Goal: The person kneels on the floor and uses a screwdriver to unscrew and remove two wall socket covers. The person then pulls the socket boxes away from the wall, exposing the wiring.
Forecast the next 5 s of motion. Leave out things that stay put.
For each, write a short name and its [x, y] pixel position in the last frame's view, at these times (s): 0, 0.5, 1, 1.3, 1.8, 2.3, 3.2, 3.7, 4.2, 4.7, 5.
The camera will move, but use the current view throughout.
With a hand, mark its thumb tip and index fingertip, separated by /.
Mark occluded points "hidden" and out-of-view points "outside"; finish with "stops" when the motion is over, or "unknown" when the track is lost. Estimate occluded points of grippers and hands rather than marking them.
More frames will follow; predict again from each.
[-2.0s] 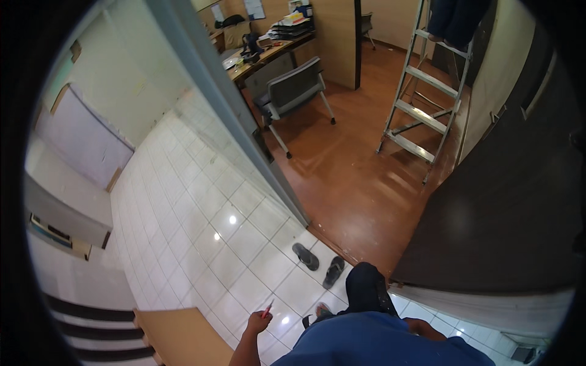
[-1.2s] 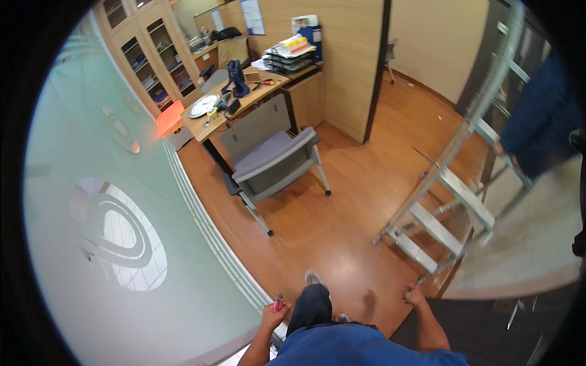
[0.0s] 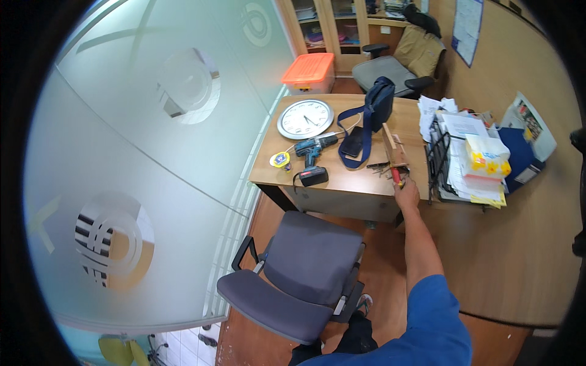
red utility knife: [222, 348] outside outside outside outside outside outside outside outside outside outside
red and yellow screwdriver: [396, 175] [394, 173] [367, 215] [224, 313] [180, 359] [140, 348] outside outside outside hidden hidden
right hand: [395, 186]/[404, 181] [394, 180]/[399, 182] [375, 215]/[373, 214] [239, 317]/[234, 303] [194, 363]/[191, 361] [150, 352]/[148, 351] outside outside outside outside outside

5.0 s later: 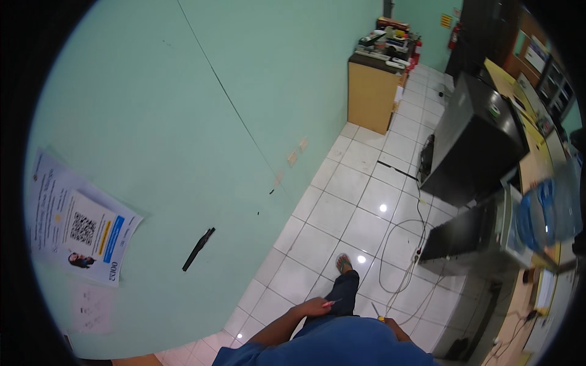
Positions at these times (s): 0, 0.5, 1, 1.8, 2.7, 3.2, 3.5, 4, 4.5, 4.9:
red utility knife: [329, 304] [330, 253] [347, 240] [330, 201] stops
red and yellow screwdriver: [381, 318] [385, 223] [383, 187] [342, 159] [319, 150] stops
left hand: [329, 310]/[324, 311] [339, 258]/[333, 266] [356, 232]/[356, 244] [335, 205]/[331, 206] [304, 171]/[302, 172] [323, 152]/[323, 154] [320, 150]/[322, 153] [318, 147]/[321, 152] [316, 145]/[321, 148] [317, 145]/[324, 148]
right hand: [372, 325]/[375, 325] [387, 232]/[388, 233] [388, 189]/[390, 192] [344, 161]/[341, 162] [322, 150]/[319, 151] [323, 149]/[319, 150] [324, 147]/[319, 151] [322, 149]/[318, 150] [324, 146]/[321, 146] [324, 152]/[321, 149]

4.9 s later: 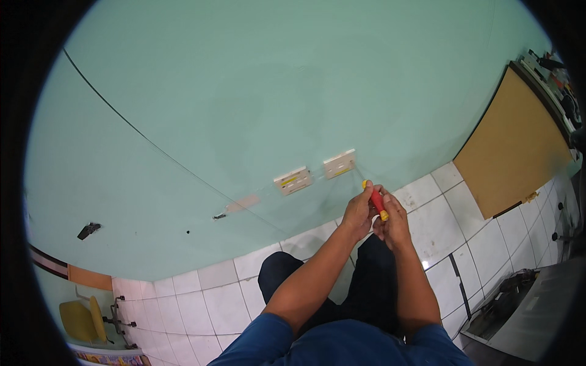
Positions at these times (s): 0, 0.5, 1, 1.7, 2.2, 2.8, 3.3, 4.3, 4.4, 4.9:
red and yellow screwdriver: [373, 193] [376, 192] [376, 192] [377, 193] [371, 194] [377, 222] [362, 206] [358, 204] [358, 204] [354, 207]
left hand: [368, 181]/[381, 193] [371, 183]/[382, 193] [370, 180]/[382, 188] [368, 183]/[383, 191] [365, 188]/[379, 195] [355, 178]/[364, 180] [331, 209]/[338, 210] [353, 191]/[360, 207] [356, 191]/[363, 209] [348, 190]/[360, 203]
right hand: [372, 206]/[373, 195] [377, 204]/[381, 189] [382, 202]/[386, 190] [382, 201]/[382, 197] [368, 209]/[371, 197] [375, 235]/[381, 221] [363, 215]/[367, 205] [358, 213]/[364, 200] [356, 213]/[364, 196] [354, 217]/[354, 209]

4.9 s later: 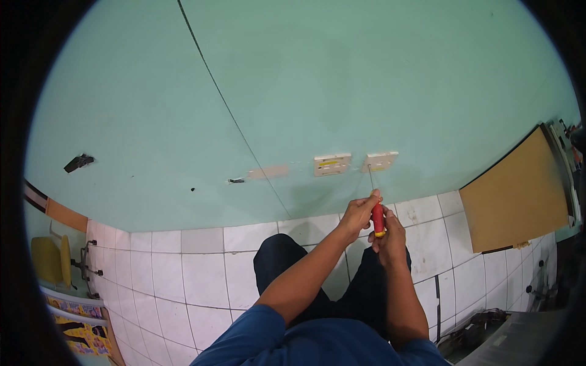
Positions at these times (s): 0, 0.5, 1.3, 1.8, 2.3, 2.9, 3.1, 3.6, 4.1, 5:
right hand: [377, 217]/[377, 209] [381, 210]/[382, 205] [380, 206]/[381, 204] [382, 207]/[395, 190] [381, 209]/[385, 199] [382, 207]/[380, 201] [376, 208]/[383, 198] [382, 205]/[388, 195] stops

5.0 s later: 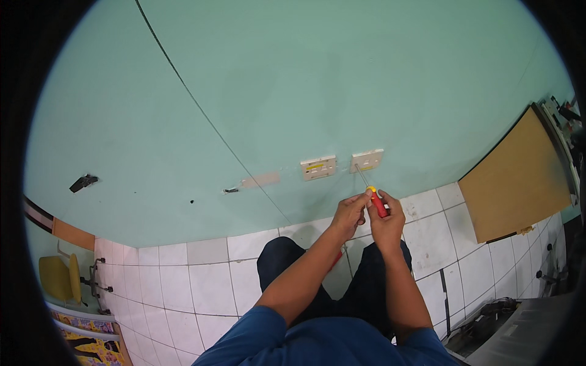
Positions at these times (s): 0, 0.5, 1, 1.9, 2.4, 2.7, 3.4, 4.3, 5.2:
red and yellow screwdriver: [375, 198] [383, 203] [389, 210] [405, 222] [410, 216] [424, 221] [425, 222] [347, 204] [340, 204]
white wall socket plate: [366, 160] [368, 160] [371, 161] [373, 164] [384, 173] [390, 182] [378, 180] [383, 176] [383, 176]
left hand: [369, 188]/[374, 200] [352, 153]/[360, 174] [357, 158]/[362, 178] [368, 163]/[370, 176] [381, 174]/[379, 174] [386, 186]/[384, 187] [379, 190]/[363, 186] [336, 193]/[348, 197] [339, 191]/[339, 210]
right hand: [375, 201]/[380, 193] [381, 211]/[388, 199] [387, 217]/[393, 208] [405, 228]/[409, 222] [409, 221]/[413, 218] [423, 225]/[426, 223] [424, 227]/[427, 223] [349, 214]/[348, 206] [336, 212]/[344, 195]

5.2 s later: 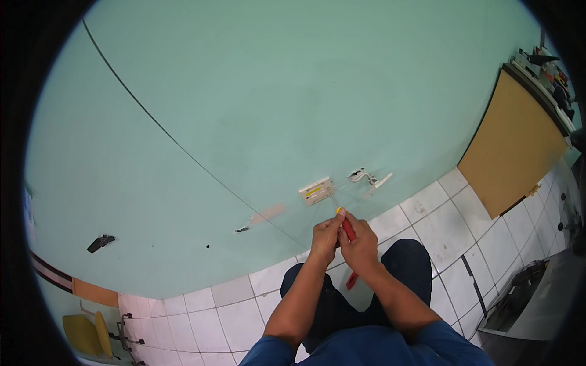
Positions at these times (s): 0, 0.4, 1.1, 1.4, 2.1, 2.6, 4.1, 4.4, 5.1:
red and yellow screwdriver: [344, 220] [339, 214] [336, 218] [336, 221] [336, 221] [334, 219] [349, 223] [358, 227] [375, 226]
left hand: [341, 208]/[345, 225] [338, 205]/[345, 219] [330, 203]/[342, 218] [328, 203]/[341, 218] [322, 200]/[339, 213] [325, 201]/[340, 214] [338, 208]/[351, 219] [326, 194]/[331, 201] [330, 186]/[335, 188]
right hand: [343, 228]/[346, 211] [338, 234]/[344, 210] [335, 234]/[342, 213] [338, 236]/[336, 226] [339, 232]/[345, 213] [336, 234]/[339, 219] [348, 235]/[354, 216] [359, 238]/[365, 224] [377, 235]/[382, 223]

